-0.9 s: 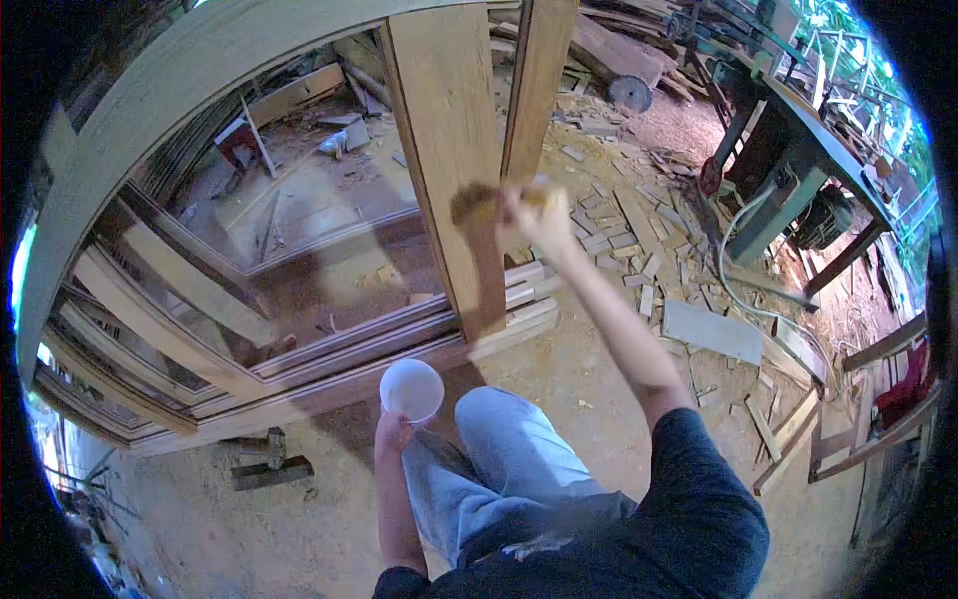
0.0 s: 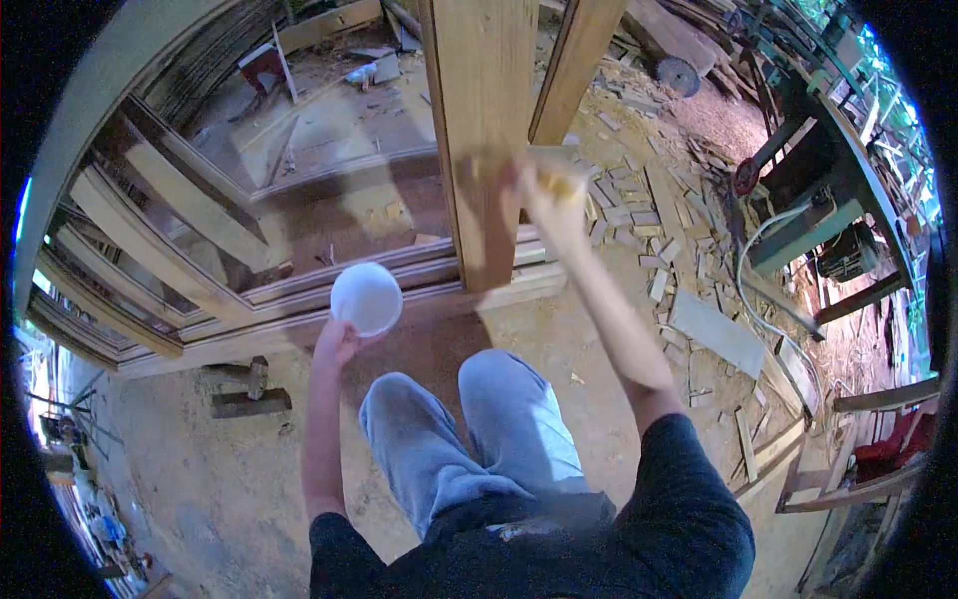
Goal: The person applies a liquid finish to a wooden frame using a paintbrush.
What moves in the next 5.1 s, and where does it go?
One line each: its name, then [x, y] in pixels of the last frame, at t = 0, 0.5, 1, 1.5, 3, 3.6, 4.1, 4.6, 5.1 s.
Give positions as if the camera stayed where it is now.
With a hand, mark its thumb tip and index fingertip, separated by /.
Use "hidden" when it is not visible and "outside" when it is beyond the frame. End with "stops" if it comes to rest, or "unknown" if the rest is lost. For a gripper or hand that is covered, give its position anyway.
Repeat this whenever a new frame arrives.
white plastic cup: [365, 299] [382, 300] [414, 332] [416, 339] [416, 340] [412, 343] [418, 337] stops
yellow-handled paintbrush: [521, 175] [480, 270] [519, 172] [496, 303] [482, 274] [573, 74] [484, 291] outside [503, 281]
left hand: [357, 327]/[358, 303] [375, 321]/[375, 298] [410, 357]/[408, 335] [406, 366]/[409, 348] [409, 361]/[404, 338] [407, 367]/[403, 342] [411, 359]/[403, 335] [413, 353]/[407, 330] [414, 358]/[410, 338]
right hand: [519, 169]/[515, 168] [486, 290]/[483, 288] [515, 186]/[512, 188] [493, 310]/[493, 307] [487, 291]/[486, 291] [512, 14]/[500, 19] [483, 300]/[482, 300] outside [508, 290]/[507, 292]

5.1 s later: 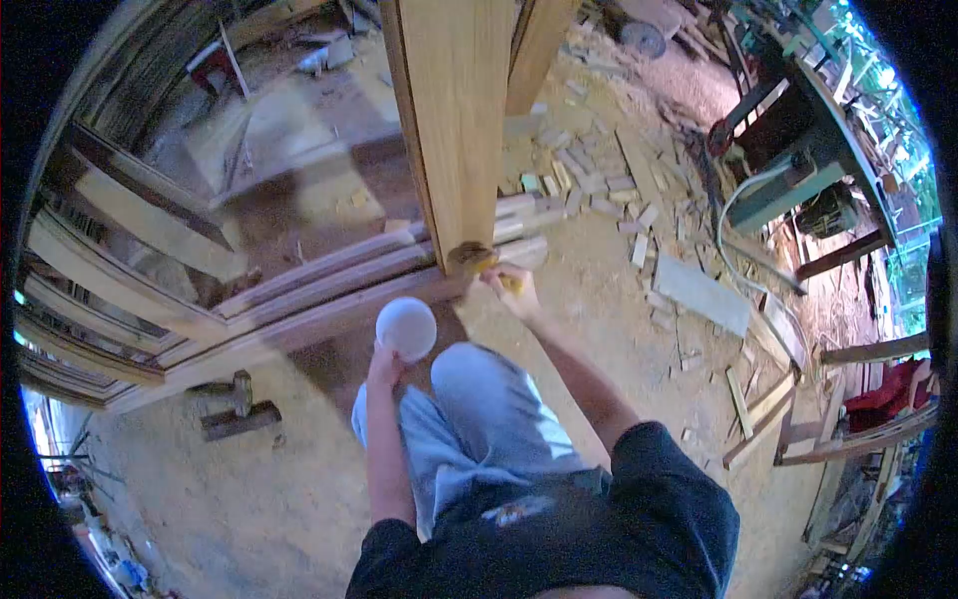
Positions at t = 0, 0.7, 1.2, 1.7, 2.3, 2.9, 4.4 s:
white plastic cup: [406, 329] [391, 341] [393, 345] [388, 349] [399, 340] [408, 343] [384, 379]
yellow-handled paintbrush: [485, 265] [542, 248] [551, 255] [518, 286] [468, 264] [468, 291] outside
left hand: [399, 354]/[392, 332] [385, 368]/[379, 342] [386, 370]/[377, 345] [384, 374]/[376, 350] [392, 366]/[381, 338] [396, 368]/[382, 338] [374, 397]/[371, 381]
right hand: [491, 274]/[490, 276] [552, 249]/[549, 246] [561, 269]/[561, 264] [532, 311]/[527, 303] [460, 278]/[464, 272] [460, 297]/[465, 294] outside

